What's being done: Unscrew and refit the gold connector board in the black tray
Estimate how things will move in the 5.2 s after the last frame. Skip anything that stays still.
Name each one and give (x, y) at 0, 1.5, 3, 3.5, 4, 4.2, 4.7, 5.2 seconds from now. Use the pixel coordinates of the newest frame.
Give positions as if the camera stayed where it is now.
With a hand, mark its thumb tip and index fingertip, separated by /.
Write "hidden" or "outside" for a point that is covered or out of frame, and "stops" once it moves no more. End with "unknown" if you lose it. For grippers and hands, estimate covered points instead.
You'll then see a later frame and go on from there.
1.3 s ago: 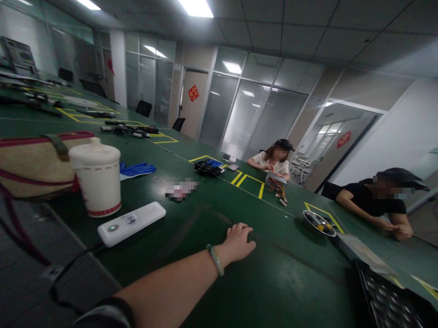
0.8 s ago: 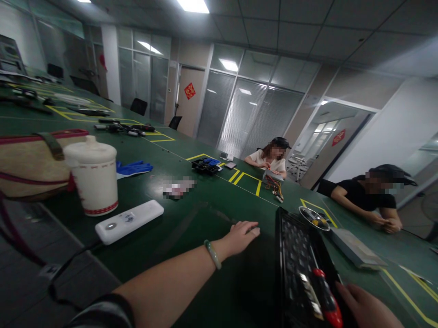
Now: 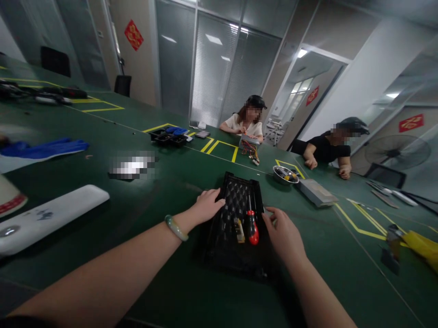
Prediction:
gold connector board: (239, 230) (231, 245) (229, 263) stops
right hand: (266, 215)/(265, 211) (241, 254)/(234, 246) (241, 258)/(236, 259) (239, 255)/(235, 258) (237, 255)/(234, 258) (235, 257)/(232, 259) stops

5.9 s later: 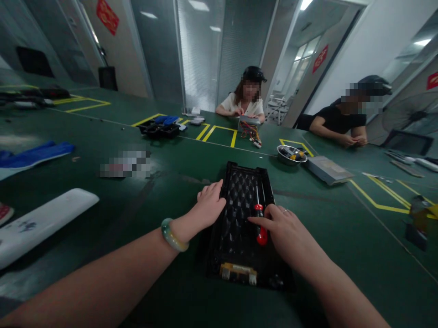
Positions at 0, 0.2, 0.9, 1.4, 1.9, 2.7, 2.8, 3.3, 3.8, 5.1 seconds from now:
red and black screwdriver: (260, 221) (264, 226) (300, 200) (288, 215) (273, 221) (302, 201) (303, 201) (301, 201) (302, 205) (289, 219)
left hand: (222, 198)/(222, 180) (222, 199)/(222, 180) (222, 199)/(223, 180) (226, 194)/(223, 180) (226, 193)/(223, 179) (240, 218)/(240, 211) (240, 215)/(240, 210) (239, 211)/(238, 211) (230, 250)/(226, 247) (223, 257)/(220, 255)
right hand: (272, 226)/(250, 219) (271, 227)/(257, 227) (291, 205)/(299, 194) (285, 218)/(289, 205) (269, 223)/(271, 209) (306, 195)/(307, 200) (306, 195)/(307, 200) (305, 195)/(306, 201) (301, 201)/(303, 199) (282, 218)/(286, 207)

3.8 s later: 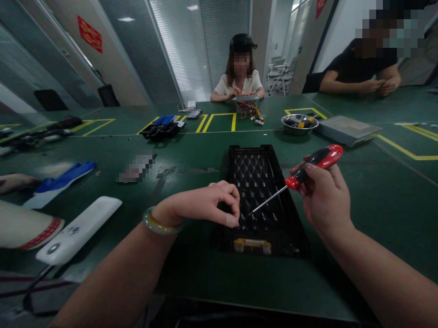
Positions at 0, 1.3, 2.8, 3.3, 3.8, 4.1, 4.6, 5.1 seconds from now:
red and black screwdriver: (308, 169) (290, 184) (282, 208) (281, 205) (280, 201) (279, 200) (319, 179) (307, 170)
left hand: (237, 226)/(235, 224) (234, 234)/(231, 233) (233, 239)/(231, 233) (232, 239)/(230, 234) (232, 239)/(230, 235) (231, 237)/(230, 234) (231, 235)/(229, 234) (237, 225)/(231, 227)
right hand: (306, 165)/(309, 163) (283, 186)/(287, 174) (284, 218)/(272, 180) unknown

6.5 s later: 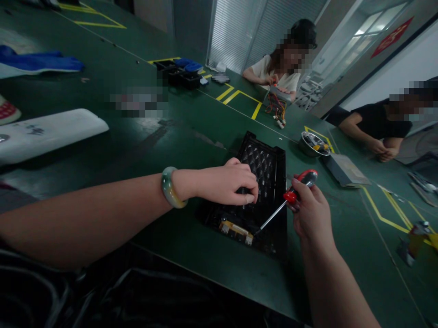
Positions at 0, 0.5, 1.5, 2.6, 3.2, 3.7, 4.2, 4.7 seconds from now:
red and black screwdriver: (298, 187) (296, 186) (301, 185) (340, 207) (335, 209) (331, 204) (337, 207) (331, 201)
left hand: (253, 200)/(252, 203) (252, 201)/(252, 205) (245, 223)/(250, 233) stops
right hand: (294, 178)/(295, 178) (289, 177)/(292, 184) (294, 177)/(300, 178) (315, 206)/(349, 168) (322, 224)/(318, 190) (321, 214)/(334, 174) (318, 218)/(319, 187) (326, 209)/(329, 179)

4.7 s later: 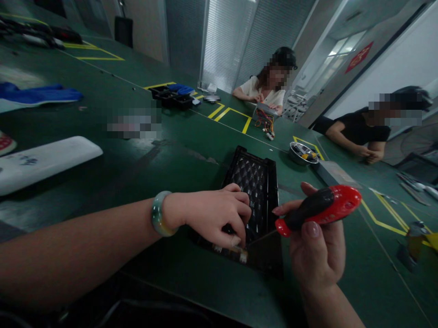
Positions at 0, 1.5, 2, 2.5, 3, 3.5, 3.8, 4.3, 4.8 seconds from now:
red and black screwdriver: (311, 212) (309, 213) (309, 215) (316, 219) (311, 218) (345, 217) (344, 213) (327, 210) (319, 208)
left hand: (238, 241)/(243, 248) (238, 243)/(246, 249) (237, 245)/(246, 250) (240, 245)/(250, 254) (241, 246)/(252, 254) (239, 245)/(250, 252) (240, 245)/(250, 252) (242, 176)/(237, 185) (233, 168)/(228, 175)
right hand: (308, 221)/(308, 191) (296, 218)/(313, 184) (301, 220)/(324, 183) (298, 226)/(319, 185) (289, 224)/(332, 186) (331, 218)/(357, 194) (331, 212)/(353, 193) (313, 212)/(338, 192) (299, 209)/(323, 194)

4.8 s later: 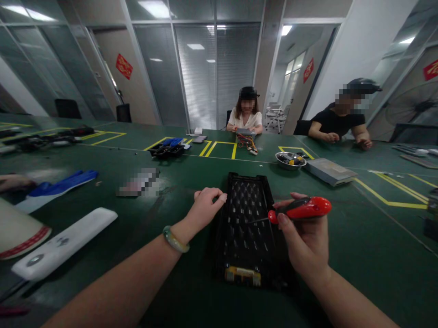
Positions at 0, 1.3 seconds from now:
red and black screwdriver: (294, 210) (296, 200)
left hand: (225, 196)/(223, 202) (236, 216)/(241, 202)
right hand: (280, 216)/(294, 197) (287, 199)/(293, 197)

